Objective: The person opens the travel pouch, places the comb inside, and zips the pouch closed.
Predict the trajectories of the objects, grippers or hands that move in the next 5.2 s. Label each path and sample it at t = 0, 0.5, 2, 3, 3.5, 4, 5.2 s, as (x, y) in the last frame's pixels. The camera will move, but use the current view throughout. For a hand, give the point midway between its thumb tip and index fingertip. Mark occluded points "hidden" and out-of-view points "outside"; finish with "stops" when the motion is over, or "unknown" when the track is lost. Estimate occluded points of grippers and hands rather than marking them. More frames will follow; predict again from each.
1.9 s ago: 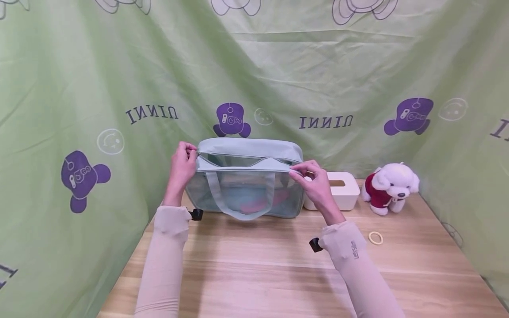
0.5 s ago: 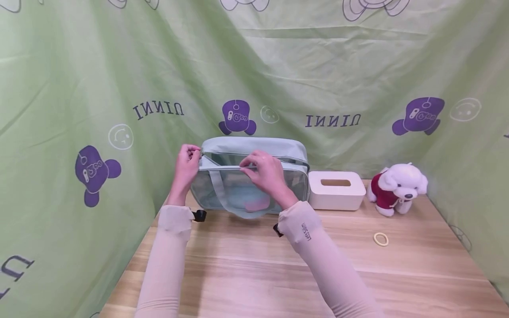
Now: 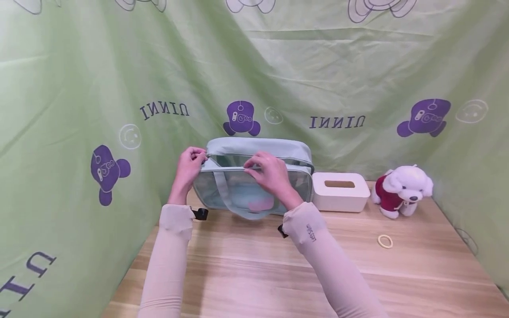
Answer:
left hand: (204, 153) (203, 159) (204, 153) (209, 152) (212, 153) (206, 154) (203, 170)
right hand: (244, 170) (244, 170) (245, 170) (247, 169) (247, 169) (247, 167) (218, 162)

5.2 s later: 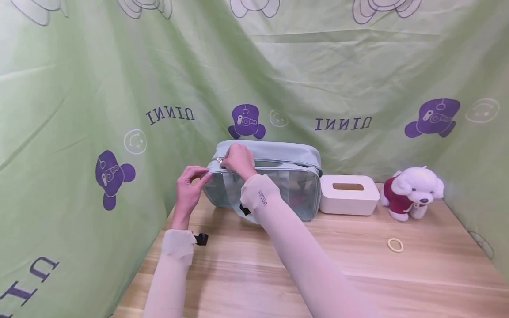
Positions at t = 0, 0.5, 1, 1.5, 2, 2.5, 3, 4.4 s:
left hand: (209, 172) (210, 174) (212, 174) (213, 172) (206, 163) (218, 160) (216, 160) (212, 158)
right hand: (224, 165) (224, 168) (223, 162) (229, 165) (228, 158) (225, 157) (226, 158) (267, 152)

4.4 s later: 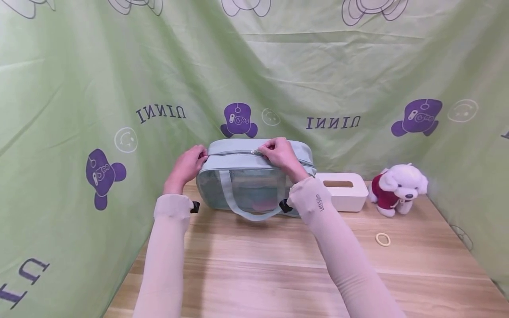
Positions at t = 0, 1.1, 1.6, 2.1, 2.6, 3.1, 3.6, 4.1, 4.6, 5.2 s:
light blue translucent travel pouch: (255, 177) (251, 177) (251, 177) (251, 178) (251, 177) (245, 178) stops
left hand: (205, 157) (199, 157) (219, 154) (259, 169) (260, 169) (252, 168) stops
right hand: (260, 150) (285, 146) (286, 146) (285, 146) (296, 148) (302, 154) (303, 157) (305, 158) (308, 161) (310, 169)

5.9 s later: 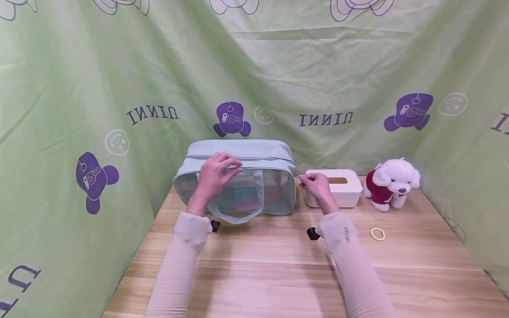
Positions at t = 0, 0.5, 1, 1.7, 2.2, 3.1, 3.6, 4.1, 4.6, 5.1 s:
left hand: (241, 169) (241, 169) (241, 168) (241, 167) (236, 165) (220, 184) (216, 200) (220, 215) (222, 227) (217, 233)
right hand: (301, 178) (300, 179) (300, 179) (301, 177) (318, 162) (364, 185) (368, 211) (362, 223) (361, 233) (361, 240)

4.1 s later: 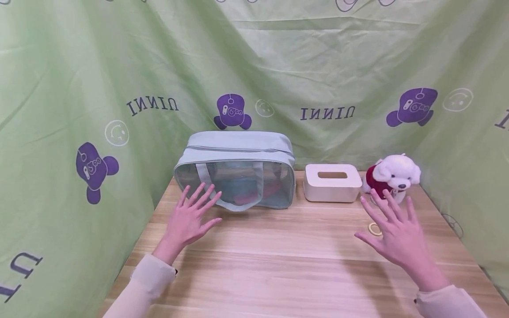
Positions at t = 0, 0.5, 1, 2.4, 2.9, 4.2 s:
left hand: (219, 208) (221, 220) (216, 226) unknown
right hand: (360, 218) (359, 229) (359, 236) (358, 238) (360, 237) (366, 234)

